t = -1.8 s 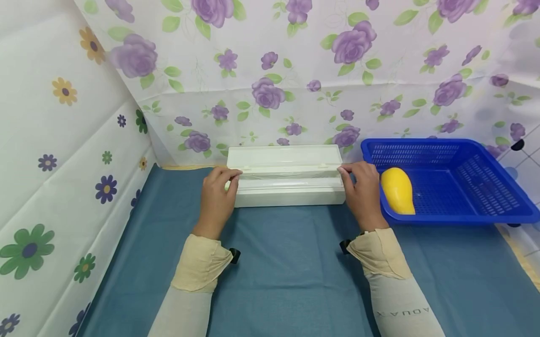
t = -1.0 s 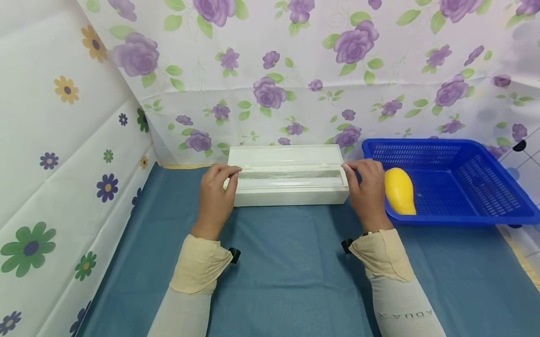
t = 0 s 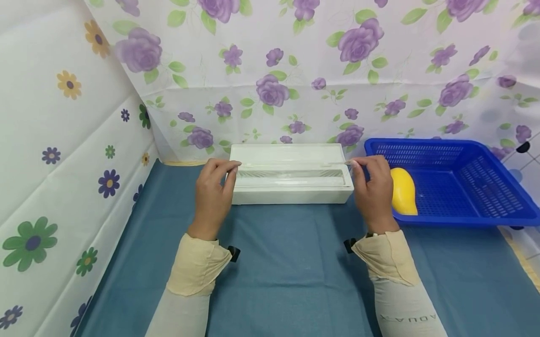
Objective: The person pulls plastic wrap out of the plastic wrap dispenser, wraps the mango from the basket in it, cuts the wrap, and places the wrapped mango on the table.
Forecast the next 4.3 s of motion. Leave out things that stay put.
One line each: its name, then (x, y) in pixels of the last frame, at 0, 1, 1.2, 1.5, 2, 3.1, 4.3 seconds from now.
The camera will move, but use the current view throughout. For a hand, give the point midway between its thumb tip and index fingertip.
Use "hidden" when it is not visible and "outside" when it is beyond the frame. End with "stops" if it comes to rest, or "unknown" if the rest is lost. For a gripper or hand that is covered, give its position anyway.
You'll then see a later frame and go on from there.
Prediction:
clear plastic wrap sheet: (294, 170) (296, 170) (296, 170) (296, 170) (298, 170) (299, 171) (298, 198)
left hand: (237, 166) (234, 164) (234, 164) (233, 164) (232, 163) (227, 164) (224, 215)
right hand: (348, 162) (354, 159) (355, 159) (358, 158) (362, 157) (370, 157) (372, 201)

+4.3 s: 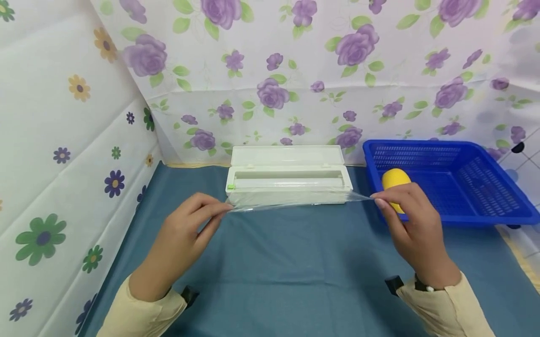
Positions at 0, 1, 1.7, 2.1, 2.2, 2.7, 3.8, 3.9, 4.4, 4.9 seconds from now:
clear plastic wrap sheet: (297, 196) (294, 233) stops
left hand: (226, 212) (238, 272) (244, 271) (243, 267) stops
right hand: (369, 199) (355, 269) (339, 278) (335, 277) (336, 277) (338, 279) (373, 227) (377, 222) (390, 200) (394, 191)

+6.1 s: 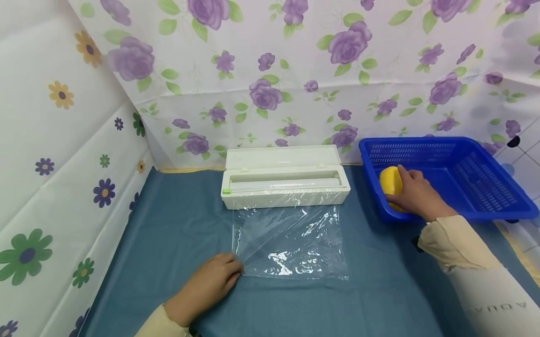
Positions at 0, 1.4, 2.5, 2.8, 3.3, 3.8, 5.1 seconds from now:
yellow mango: (393, 185) (391, 184) (398, 171) (396, 170) (390, 168) (367, 176) (303, 215)
right hand: (385, 178) (384, 180) (389, 166) (388, 165) (382, 165) (360, 175) (303, 215)

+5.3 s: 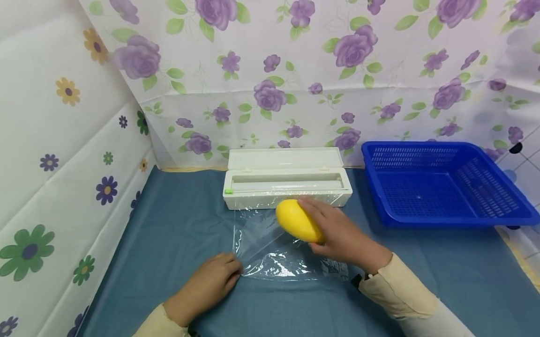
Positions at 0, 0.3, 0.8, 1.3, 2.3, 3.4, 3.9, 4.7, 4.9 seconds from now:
yellow mango: (300, 221) (291, 228) (284, 232) (286, 232) (292, 228) stops
clear plastic wrap sheet: (287, 242) (285, 247) (286, 251) (287, 251) (289, 249) (289, 240) (290, 234) (290, 226) (290, 226)
left hand: (238, 272) (239, 272) (240, 270) (241, 268) (242, 268) (241, 264) (239, 255) (241, 237) (242, 233)
right hand: (299, 221) (290, 228) (287, 230) (287, 232) (325, 260) (338, 264) (339, 254) (338, 234) (337, 230)

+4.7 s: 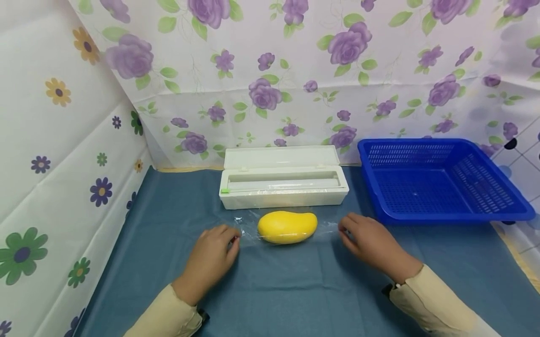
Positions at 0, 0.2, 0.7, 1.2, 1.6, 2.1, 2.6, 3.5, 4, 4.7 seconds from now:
yellow mango: (288, 227) (288, 227) (288, 227) (288, 227) (288, 227) (288, 224) (289, 222) (288, 218) (288, 215) (288, 213)
clear plastic wrap sheet: (287, 225) (287, 224) (287, 222) (287, 222) (287, 222) (286, 222) (287, 220) (287, 215) stops
left hand: (238, 237) (239, 233) (241, 226) (243, 222) (247, 216) (283, 243) (282, 235) (282, 229) (283, 226) (281, 223)
right hand: (335, 233) (334, 228) (330, 221) (327, 219) (326, 219) (326, 219) (326, 213) (295, 234) (294, 230) (292, 225)

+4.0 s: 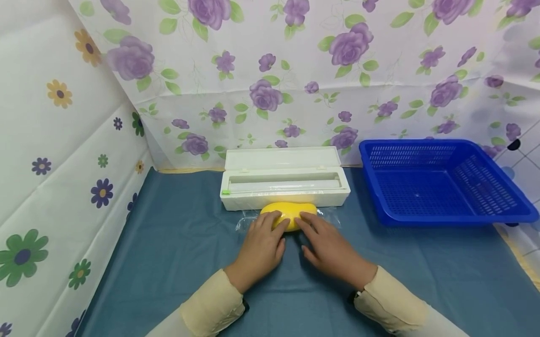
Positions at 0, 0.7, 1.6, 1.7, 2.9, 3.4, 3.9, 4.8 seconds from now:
yellow mango: (289, 216) (289, 214) (291, 210) (291, 210) (288, 205) stops
clear plastic wrap sheet: (289, 214) (288, 212) (290, 207) (290, 207) (288, 202) stops
left hand: (284, 228) (282, 224) (282, 210) (282, 210) (278, 203) (274, 200) (274, 198) (269, 201)
right hand: (295, 232) (293, 226) (290, 211) (290, 211) (291, 203) (296, 202) stops

